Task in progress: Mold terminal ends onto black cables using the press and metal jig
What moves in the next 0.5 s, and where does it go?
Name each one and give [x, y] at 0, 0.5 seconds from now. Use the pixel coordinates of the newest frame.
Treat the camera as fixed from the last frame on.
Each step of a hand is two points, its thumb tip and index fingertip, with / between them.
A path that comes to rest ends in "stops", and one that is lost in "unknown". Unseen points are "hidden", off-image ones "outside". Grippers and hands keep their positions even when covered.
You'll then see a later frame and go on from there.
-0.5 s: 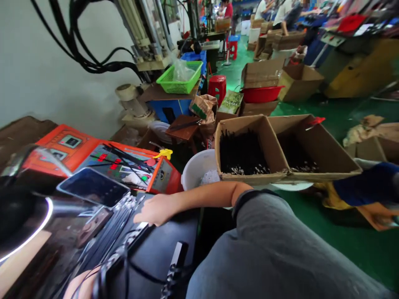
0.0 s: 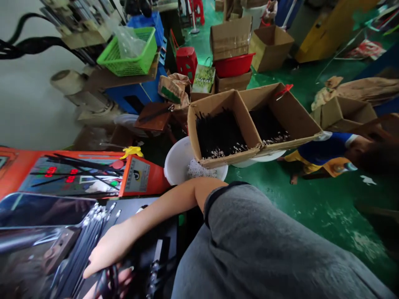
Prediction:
bunch of black cables: [109, 282] outside
right hand: [98, 258]/[98, 272] [116, 256]/[107, 257]

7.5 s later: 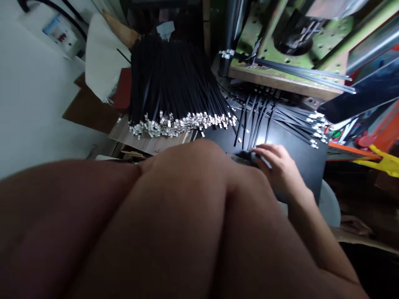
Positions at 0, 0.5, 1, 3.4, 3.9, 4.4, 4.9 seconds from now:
slotted metal jig bar: [244, 157] [251, 164] [251, 164] [251, 164] [251, 162] [261, 166] [260, 165]
bunch of black cables: hidden hidden hidden [165, 142] [232, 169] [240, 185] [244, 181]
right hand: [256, 158]/[249, 150] [247, 106]/[245, 103] [268, 119]/[262, 121] [241, 129]/[241, 128] [225, 115]/[228, 119] [301, 162]/[295, 163] [293, 179]/[286, 176]

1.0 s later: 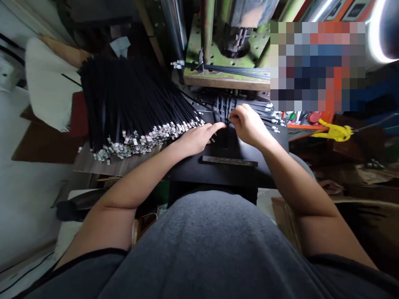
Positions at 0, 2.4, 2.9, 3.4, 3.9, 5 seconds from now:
slotted metal jig bar: [229, 161] [229, 161] [229, 159] [239, 160] [238, 160] [231, 160]
bunch of black cables: hidden [128, 165] [209, 171] [221, 184] [224, 180] [228, 176]
left hand: [208, 138]/[223, 125] [163, 150]/[169, 144] [220, 163]/[224, 163] [228, 162]/[231, 163] [227, 161]/[230, 162] [215, 158]/[228, 155]
right hand: [231, 117]/[227, 120] [209, 132]/[210, 131] [192, 122]/[197, 125] [269, 148]/[265, 151] [263, 168]/[257, 166] [246, 166]/[241, 167]

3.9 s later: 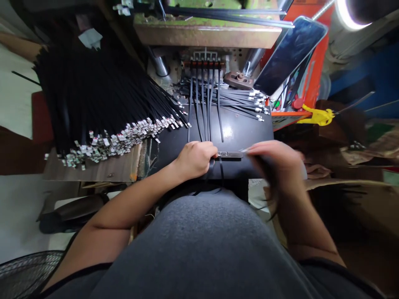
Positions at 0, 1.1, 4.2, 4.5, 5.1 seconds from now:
slotted metal jig bar: [204, 65] [204, 65] [230, 114] [240, 116] [239, 124]
slotted metal jig bar: [223, 154] [215, 155] [211, 153] [211, 153] [213, 155]
bunch of black cables: [204, 101] [204, 101] [225, 129] [233, 133] hidden
bunch of black cables: [209, 176] [213, 172] [213, 163] [213, 163] [215, 169]
left hand: [210, 156]/[214, 157] [196, 154]/[210, 150] [212, 105]/[215, 110] [233, 107]/[227, 124] [191, 149]/[193, 141]
right hand: [245, 160]/[240, 158] [230, 159]/[225, 161] [254, 121]/[249, 108] [255, 124]/[242, 110] [239, 151]/[233, 141]

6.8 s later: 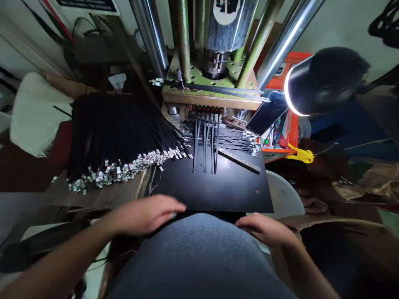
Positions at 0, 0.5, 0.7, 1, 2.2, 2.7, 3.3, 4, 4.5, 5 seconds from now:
slotted metal jig bar: [239, 161] [239, 161] [239, 161] [239, 161] [239, 161] [239, 161] [206, 190] [208, 188] [208, 189] hidden
bunch of black cables: hidden hidden hidden hidden [182, 145] [160, 178] [197, 204] [203, 209] [206, 207] [223, 203]

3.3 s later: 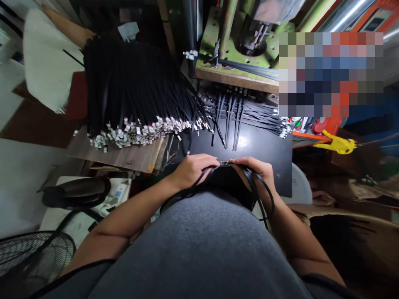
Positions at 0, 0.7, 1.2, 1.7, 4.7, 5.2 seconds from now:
slotted metal jig bar: [224, 164] [226, 163] [224, 163] hidden [284, 159] [284, 159]
bunch of black cables: [229, 119] [229, 119] [229, 119] [229, 119] hidden [240, 144]
bunch of black cables: [209, 177] [215, 182] [216, 180] [235, 179] [256, 170] [256, 170]
left hand: [211, 166]/[218, 165] [219, 167]/[222, 169] [214, 163]/[219, 162] [225, 161]/[235, 153] unknown

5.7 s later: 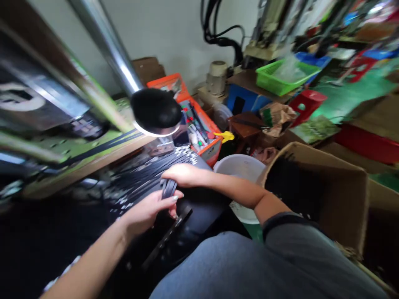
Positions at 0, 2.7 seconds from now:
right hand: [172, 181]/[167, 183] [219, 221]/[221, 220]

